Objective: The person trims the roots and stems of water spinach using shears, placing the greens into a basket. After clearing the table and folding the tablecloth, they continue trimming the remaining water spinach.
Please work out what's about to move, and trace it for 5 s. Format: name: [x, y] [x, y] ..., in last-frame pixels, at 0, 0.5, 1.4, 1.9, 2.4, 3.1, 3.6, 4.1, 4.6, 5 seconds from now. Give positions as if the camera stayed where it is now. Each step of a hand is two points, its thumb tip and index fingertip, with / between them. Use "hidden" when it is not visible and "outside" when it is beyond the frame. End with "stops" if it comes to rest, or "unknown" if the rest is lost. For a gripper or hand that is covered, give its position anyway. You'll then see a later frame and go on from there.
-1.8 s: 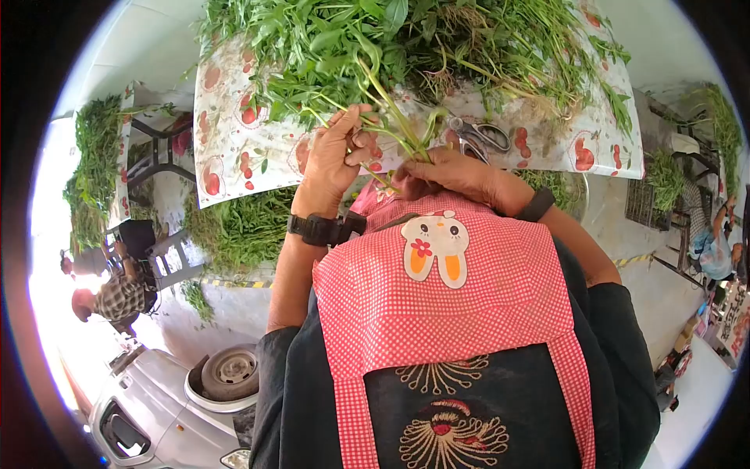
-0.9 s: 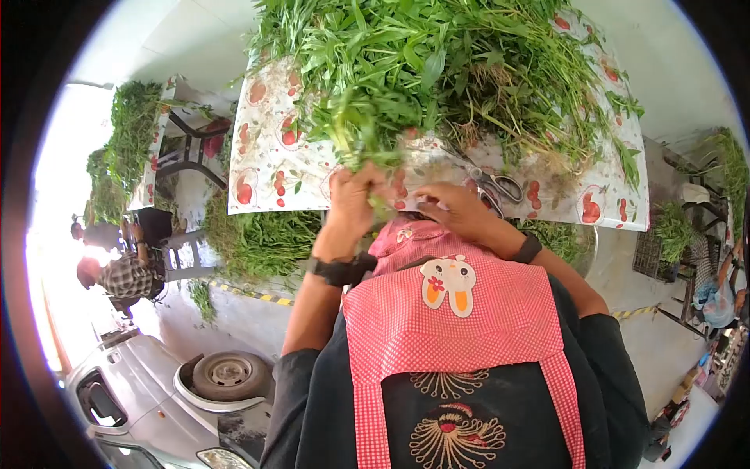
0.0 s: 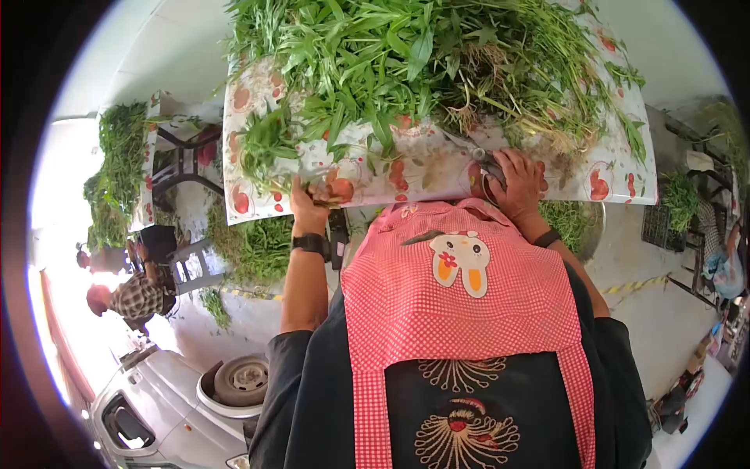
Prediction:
bunch of water spinach: [272, 150] [274, 138] [281, 135] [282, 133] [287, 137] [290, 133] [287, 138] [314, 119] [324, 125] [379, 103]
water spinach stalk: hidden hidden hidden hidden hidden hidden [459, 41] [421, 94] [414, 100] [413, 102]
left hand: [293, 173]/[304, 183] [296, 172]/[306, 188] [300, 169]/[307, 187] [301, 169]/[308, 187] [305, 172]/[312, 191] [305, 171]/[310, 189] [303, 170]/[310, 187] [344, 143]/[360, 153] [356, 150]/[367, 156] [440, 126]/[429, 139]
right hand: [493, 177]/[498, 153] [392, 183]/[381, 161] [542, 150]/[545, 137] [523, 48]/[536, 16] [393, 37]/outside [504, 21]/[505, 0] [509, 63]/[509, 62] [452, 137]/[436, 132] [505, 176]/[509, 147] [506, 189]/[509, 164]

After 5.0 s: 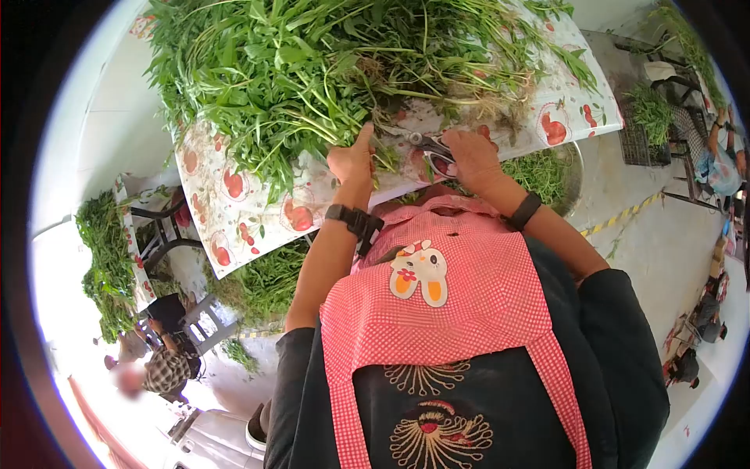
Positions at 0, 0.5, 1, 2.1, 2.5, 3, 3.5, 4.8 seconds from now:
bunch of water spinach: [302, 129] [301, 141] [310, 149] [316, 137] [318, 138] [289, 154] [280, 133] [315, 170]
metal shears: [427, 144] [444, 156] [447, 191] [438, 192] [433, 198] [445, 184] [415, 149] [417, 184]
left hand: [366, 129]/[361, 144] [353, 156]/[353, 169] [355, 153]/[357, 167] [369, 148]/[364, 152] [372, 149]/[367, 154] [334, 155]/[339, 164] [333, 130]/[322, 132] [352, 188]/[353, 186]
right hand: [454, 165]/[448, 140] [457, 183]/[447, 144] [453, 213]/[452, 182] [447, 216]/[441, 182] [442, 215]/[435, 187] [452, 206]/[443, 180] [438, 165]/[419, 139] [424, 198]/[416, 176]

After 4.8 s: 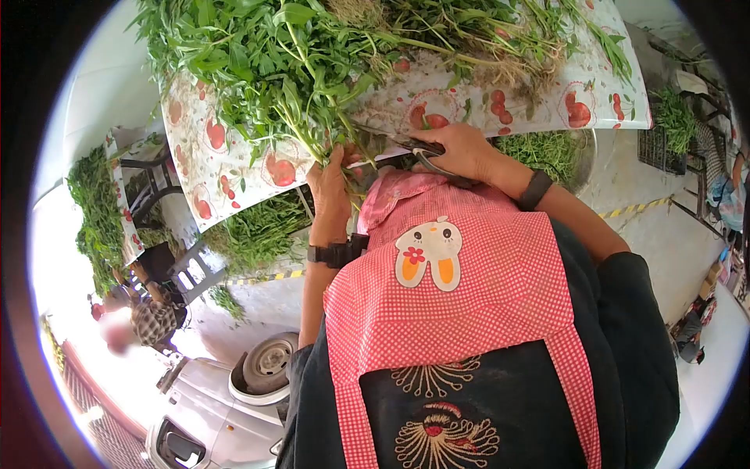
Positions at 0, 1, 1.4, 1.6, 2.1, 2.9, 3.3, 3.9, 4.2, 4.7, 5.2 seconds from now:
bunch of water spinach: [299, 123] [261, 146] [167, 225] [152, 231] [222, 156] [217, 159] [231, 155] [253, 157] [254, 158] [264, 153] [238, 148]
metal shears: [412, 149] [377, 146] [367, 145] [379, 132] [399, 112] stops
water spinach stalk: hidden hidden hidden hidden hidden [280, 18] [230, 117] [267, 148] [273, 144] hidden hidden
left hand: [339, 145]/[342, 142] [287, 201]/[302, 200] [205, 269]/[222, 257] [196, 252]/[211, 244] [256, 166]/[265, 162] [257, 170]/[260, 178] [258, 153]/[274, 155] [286, 158]/[314, 147] [286, 158]/[311, 143] [296, 152]/[316, 139] [284, 155]/[293, 167]
right hand: [420, 165]/[415, 138] [398, 160]/[387, 128] [392, 160]/[387, 125] [412, 145]/[406, 115] [443, 125]/[427, 93] outside [312, 117]/[314, 128] [320, 173]/[324, 174] [319, 172]/[323, 167] [326, 180]/[340, 168] [361, 98]/[362, 93]

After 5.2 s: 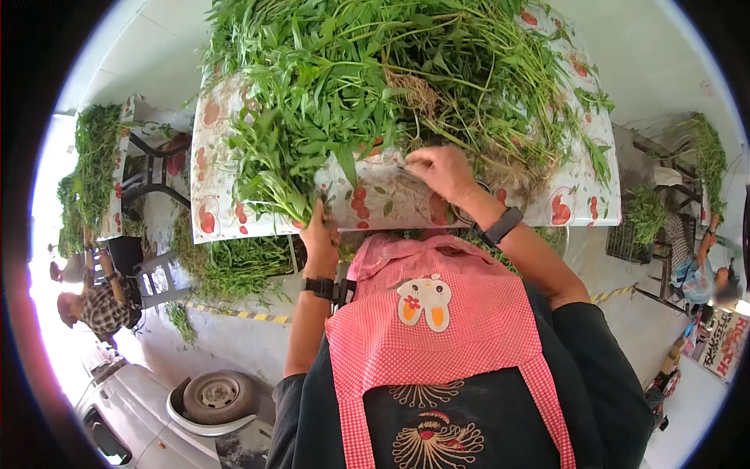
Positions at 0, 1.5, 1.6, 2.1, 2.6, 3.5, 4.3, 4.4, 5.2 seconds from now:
bunch of water spinach: [275, 176] [281, 183] [280, 184] [281, 135] [299, 173] [286, 183] [232, 160] [228, 165] [227, 173]
water spinach stalk: hidden [326, 101] [323, 104] [327, 132] [342, 141] hidden hidden hidden hidden
left hand: [317, 199]/[319, 213] [322, 200]/[326, 210] [319, 198]/[322, 204] [328, 133]/[322, 143] [346, 173]/[353, 179] [322, 211]/[325, 211] [259, 196]/[258, 200] [264, 197]/[260, 198] [241, 165]/[253, 166]
right hand: [406, 173]/[406, 168] [378, 158]/[382, 151] [371, 160]/[374, 153] [375, 187]/[378, 186] [375, 196]/[380, 203] [366, 231]/[367, 220] [385, 204]/[375, 190] [385, 202]/[375, 189] [314, 198]/[322, 163]

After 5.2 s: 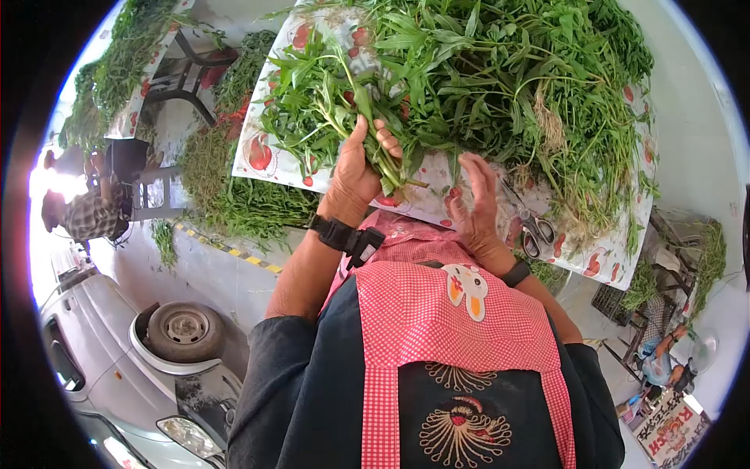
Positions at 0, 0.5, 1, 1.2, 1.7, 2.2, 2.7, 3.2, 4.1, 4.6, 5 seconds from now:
bunch of water spinach: [340, 117] [355, 120] [388, 122] [374, 139] [370, 127] [370, 134] [406, 141] [331, 232] [236, 229] [236, 157] [256, 146]
left hand: [361, 116]/[378, 125] [399, 133]/[419, 142] [428, 152]/[439, 152] [374, 124]/[409, 116] [432, 148]/[426, 171] [419, 158]/[414, 150] [434, 173]/[426, 166] [351, 235]/[369, 222] [259, 214]/[261, 216] [264, 150]/[263, 154] [280, 136]/[280, 142]
right hand: [451, 194]/[463, 160] [411, 182]/[426, 139] [421, 198]/[421, 183] [434, 223]/[428, 207] [454, 239]/[447, 236] [458, 241]/[452, 235] [462, 248]/[461, 233] [412, 256]/[408, 244] [314, 149]/[303, 129] [319, 147]/[307, 130] [320, 152]/[323, 136]

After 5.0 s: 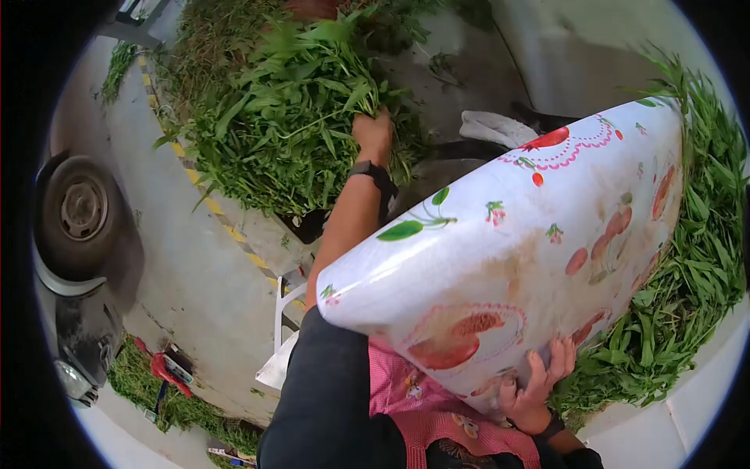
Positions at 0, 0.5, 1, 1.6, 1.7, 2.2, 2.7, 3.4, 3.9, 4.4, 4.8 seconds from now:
water spinach stalk: hidden hidden hidden hidden hidden hidden hidden hidden hidden [634, 399] [612, 399]
left hand: [383, 103]/[369, 106] [389, 119]/[366, 126] [380, 115]/[391, 83] [379, 131]/[386, 98] [381, 170]/[384, 134] [348, 360]/[338, 347] [549, 393]/[578, 383] [549, 390]/[572, 378] stops
right hand: [509, 377]/[528, 355] [508, 384]/[525, 362] [508, 384]/[529, 359] [509, 377]/[523, 359] [512, 375]/[525, 355] [521, 395]/[549, 382] [543, 457]/[554, 451] [568, 445]/[571, 439] [597, 424]/[609, 411] [626, 412]/[631, 408] [599, 411]/[604, 409]

